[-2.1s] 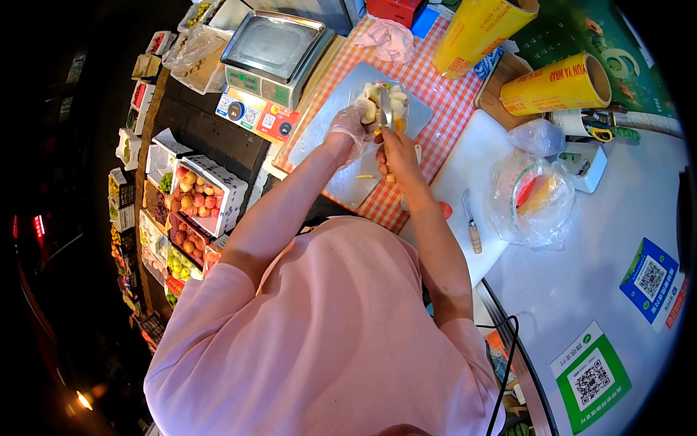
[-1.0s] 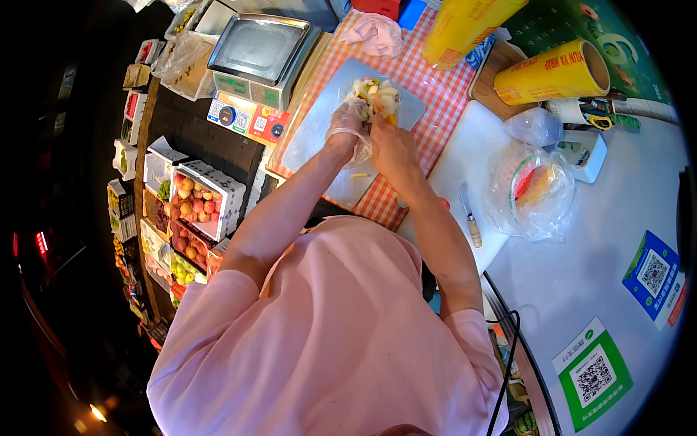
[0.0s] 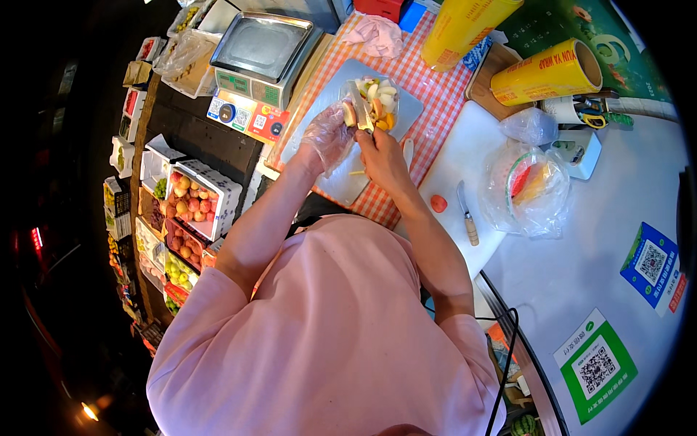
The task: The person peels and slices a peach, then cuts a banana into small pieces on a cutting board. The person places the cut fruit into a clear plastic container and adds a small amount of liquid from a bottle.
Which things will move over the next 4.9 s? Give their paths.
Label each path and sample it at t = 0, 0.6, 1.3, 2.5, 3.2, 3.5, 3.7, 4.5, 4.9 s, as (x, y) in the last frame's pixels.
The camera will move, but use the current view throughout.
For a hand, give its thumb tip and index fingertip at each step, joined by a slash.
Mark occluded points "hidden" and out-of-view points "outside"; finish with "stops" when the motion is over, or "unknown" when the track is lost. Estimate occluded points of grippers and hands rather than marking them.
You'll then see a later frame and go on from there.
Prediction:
large kitchen knife: (360, 110) (357, 115) (357, 115) (329, 132) (334, 148) (338, 146) (338, 144) (345, 115) (350, 109)
pale cut peach piece: (348, 113) (344, 116) (353, 117) (327, 154) (319, 149) (324, 144) (329, 142) hidden hidden
left hand: (343, 107)/(354, 99) (337, 108)/(350, 103) (349, 109)/(357, 104) (319, 147)/(333, 140) (310, 143)/(324, 132) (315, 137)/(329, 128) (321, 136)/(334, 128) (339, 146)/(340, 137) (341, 149)/(342, 138)
right hand: (359, 134)/(366, 147) (356, 141)/(359, 156) (358, 141)/(368, 146) (353, 162)/(355, 150) (337, 173)/(341, 183) (341, 170)/(340, 182) (341, 169)/(341, 181) (342, 148)/(353, 150) (341, 149)/(349, 146)

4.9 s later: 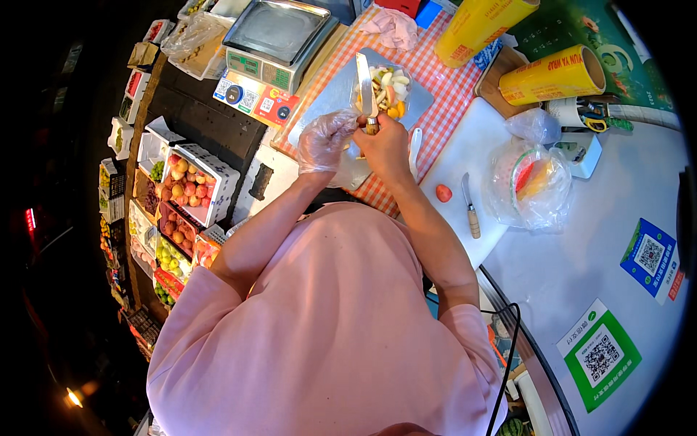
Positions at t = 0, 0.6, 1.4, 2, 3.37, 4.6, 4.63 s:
large kitchen knife: (367, 90) (398, 93) outside (347, 131) (336, 114) (370, 94) (370, 95)
pale cut peach piece: hidden (329, 117) (326, 132) (301, 132) (337, 105) (367, 101) (367, 102)
left hand: (355, 127)/(357, 117) (323, 105)/(330, 104) (314, 120)/(322, 116) (290, 127)/(298, 117) (330, 98)/(331, 104) (359, 91)/(364, 96) (359, 91)/(363, 96)
right hand: (355, 128)/(362, 127) (363, 130)/(367, 124) outside (347, 151)/(353, 146) (366, 140)/(362, 120) (384, 125)/(387, 113) (384, 125)/(386, 113)

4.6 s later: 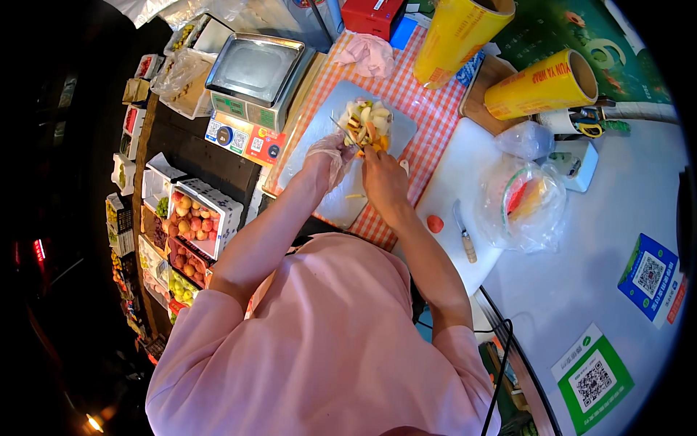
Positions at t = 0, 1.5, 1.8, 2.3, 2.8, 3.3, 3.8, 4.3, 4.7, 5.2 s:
large kitchen knife: (350, 134) (396, 154) (384, 158) (379, 158) (372, 158) (365, 135) (370, 155) (375, 174) (378, 189) (382, 209)
left hand: (339, 130)/(345, 134) (343, 163)/(335, 156) (360, 158)/(348, 147) (355, 145)/(352, 142) (356, 140)/(358, 139) (353, 128)/(357, 125) (355, 128)/(349, 111) (335, 120)/(335, 108) (321, 175)/(319, 161) (361, 198)/(356, 185)
right hand: (368, 163)/(369, 150) (392, 172)/(401, 170) (387, 183)/(396, 180) (380, 179)/(388, 173) (376, 173)/(383, 167) (381, 157)/(382, 147) (386, 159)/(393, 154) (396, 155)/(404, 150) (388, 208)/(394, 204) (382, 228)/(387, 228)

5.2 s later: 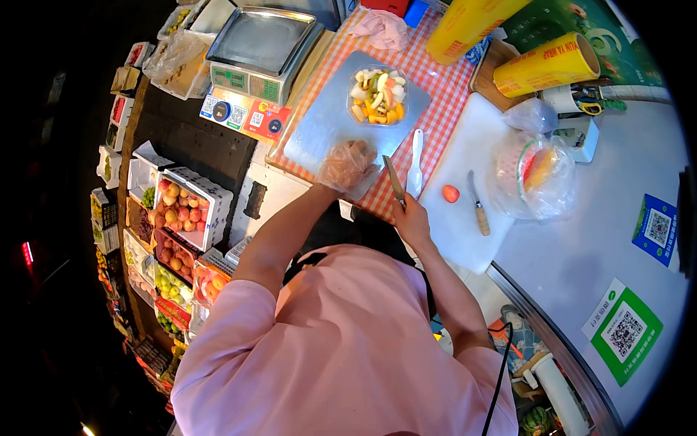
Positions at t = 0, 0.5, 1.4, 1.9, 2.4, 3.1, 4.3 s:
large kitchen knife: (394, 181) (395, 177) (452, 166) (328, 180) (339, 148) (339, 106) (362, 95)
red-skinned peach half: (450, 193) (450, 193) (452, 190) (319, 216) (318, 141) (338, 108) (351, 102)
left hand: (373, 169)/(367, 156) (326, 133)/(332, 147) (289, 319)/(294, 319) (297, 199)/(314, 192) (273, 113)/(320, 123) (290, 68)/(346, 92) (312, 56)/(361, 84)
right hand: (396, 200)/(399, 200) (399, 198)/(401, 195) (446, 188)/(459, 181) (317, 219)/(329, 202) (351, 183)/(357, 179) (345, 147)/(358, 150) (367, 139)/(375, 157)

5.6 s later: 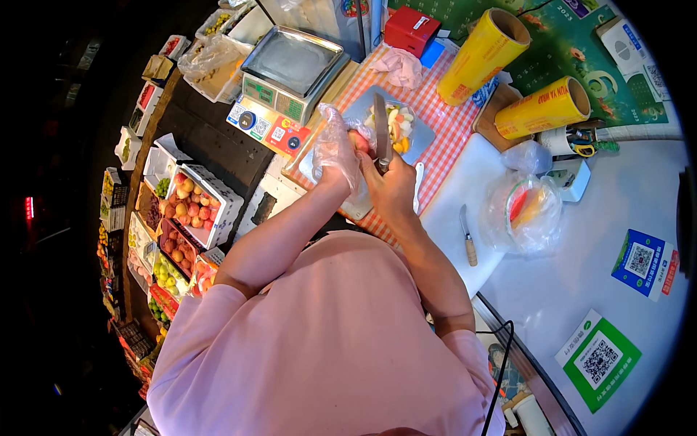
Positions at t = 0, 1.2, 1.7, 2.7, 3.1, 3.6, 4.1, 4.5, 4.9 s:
large kitchen knife: (382, 133) (561, 342) (373, 136) (365, 138) (362, 134) (363, 129) (385, 113) (389, 117) (387, 122)
red-skinned peach half: (358, 142) (343, 138) (346, 139) (345, 141) (349, 140) (352, 136) (369, 119) (368, 123) (367, 125)
left hand: (327, 109)/(358, 126) (306, 101)/(343, 126) (319, 98)/(354, 111) (313, 96)/(360, 111) (322, 99)/(362, 117) (330, 103)/(359, 119) (359, 89)/(369, 104) (357, 94)/(369, 106) (358, 98)/(370, 114)
right hand: (359, 155)/(368, 153) (427, 418)/(395, 407) (375, 178)/(379, 186) (368, 171)/(362, 188) (361, 167)/(361, 178) (364, 157)/(363, 173) (385, 131)/(381, 145) (390, 135)/(391, 142) (389, 142)/(393, 149)

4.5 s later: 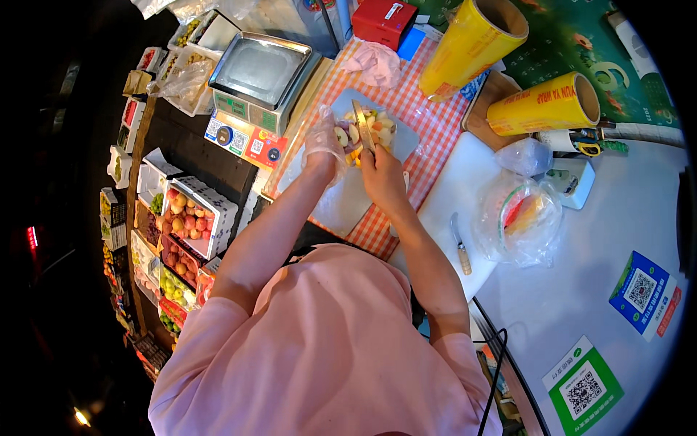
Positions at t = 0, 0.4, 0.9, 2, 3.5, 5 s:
large kitchen knife: (364, 129) (362, 134) (363, 131) (360, 132) (356, 130) (352, 174)
red-skinned peach half: (341, 136) (340, 139) (345, 146) (336, 155) (339, 156) (308, 185)
left hand: (325, 106)/(341, 116) (327, 110)/(343, 126) (350, 126)/(350, 128) (346, 134)/(347, 137) (345, 133)/(355, 133) (294, 162)/(315, 174)
right hand: (366, 151)/(369, 155) (366, 156)/(371, 163) (366, 155)/(371, 160) (363, 156)/(369, 163) (361, 156)/(367, 162) (355, 198)/(361, 204)

